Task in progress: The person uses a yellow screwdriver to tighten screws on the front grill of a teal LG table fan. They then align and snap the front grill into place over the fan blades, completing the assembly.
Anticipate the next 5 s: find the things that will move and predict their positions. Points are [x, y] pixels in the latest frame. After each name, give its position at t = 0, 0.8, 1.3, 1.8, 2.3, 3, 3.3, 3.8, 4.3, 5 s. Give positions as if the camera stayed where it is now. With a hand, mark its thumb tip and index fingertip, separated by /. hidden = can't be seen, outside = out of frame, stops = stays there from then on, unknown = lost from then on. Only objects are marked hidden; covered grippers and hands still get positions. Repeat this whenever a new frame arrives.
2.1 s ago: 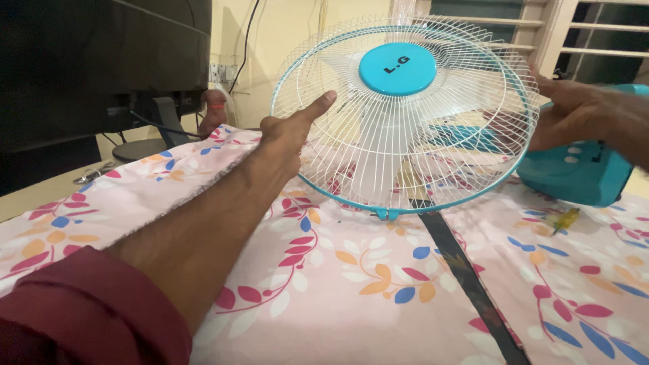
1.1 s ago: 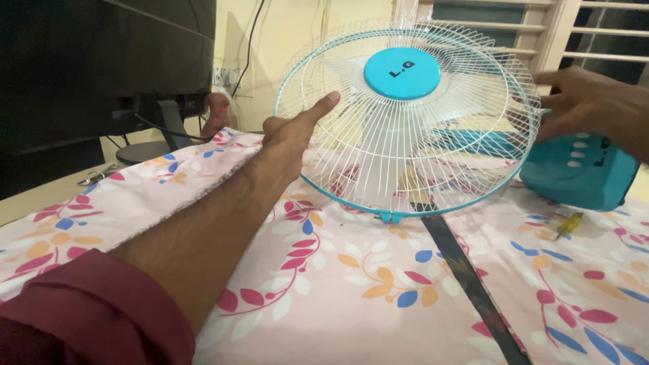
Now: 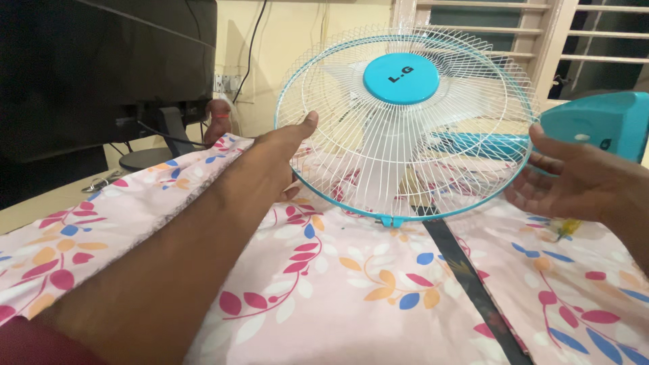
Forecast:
left hand: [318, 112]/[308, 140] [291, 138]/[291, 151] [295, 148]/[297, 154] [309, 168]/[308, 168] [325, 149]/[322, 143] [355, 172]/[358, 167] [347, 163]/[348, 166] [357, 163]/[317, 126] [371, 144]/[347, 132] [378, 156]/[346, 145]
right hand: [530, 129]/[526, 155] [506, 187]/[504, 184] [503, 193]/[502, 188] [496, 198]/[502, 199] [478, 160]/[461, 178] [438, 173]/[433, 176] [451, 173]/[439, 178] [452, 176]/[446, 183] [449, 177]/[443, 184] [436, 181]/[446, 177]

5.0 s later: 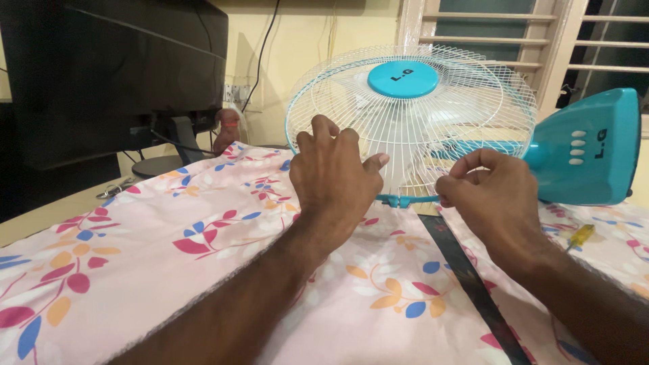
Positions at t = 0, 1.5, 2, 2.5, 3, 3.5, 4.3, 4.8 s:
yellow screwdriver: [579, 238] hidden [571, 245] [485, 232] [393, 211] [443, 202] [445, 198] [446, 198]
left hand: [383, 161]/[352, 150] [338, 138]/[319, 134] [373, 134]/[350, 122] [381, 133]/[356, 134] [374, 122]/[350, 125] [386, 180]/[351, 125] [384, 207]/[351, 129] [383, 205]/[351, 127]
right hand: [442, 186]/[452, 182] [476, 192]/[478, 179] [566, 258]/[556, 237] [505, 241]/[509, 242] [405, 207]/[401, 215] [459, 205]/[452, 211] [459, 206]/[460, 198] [456, 205]/[458, 195]

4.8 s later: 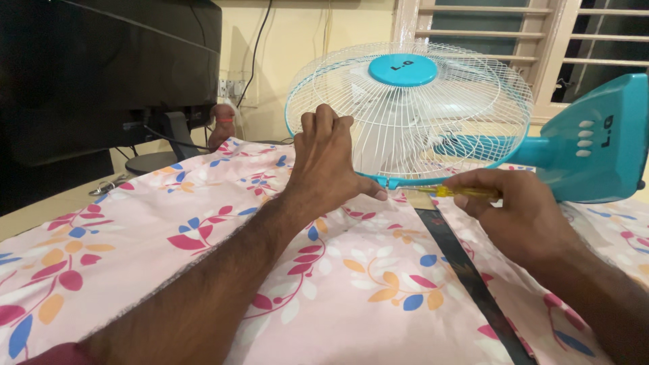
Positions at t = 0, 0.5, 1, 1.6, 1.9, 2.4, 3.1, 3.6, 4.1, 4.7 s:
yellow screwdriver: [444, 192] [442, 196] [445, 193] [441, 194] [441, 190] [441, 196] [434, 170] [442, 177] [438, 181] [433, 187]
left hand: [382, 199]/[349, 121] [385, 201]/[351, 124] [387, 200]/[351, 123] [384, 199]/[349, 121] [388, 195]/[353, 99] [374, 209]/[388, 130] [369, 193]/[386, 121] [367, 171]/[382, 111] [385, 187]/[381, 115] [379, 184]/[383, 121]
right hand: [455, 199]/[456, 190] [456, 190]/[458, 208] [447, 195]/[454, 199] [453, 174]/[464, 218] [444, 195]/[457, 203] [449, 198]/[458, 195] [449, 167]/[448, 184] [456, 173]/[454, 181] [448, 174]/[446, 185] [446, 173]/[441, 204]

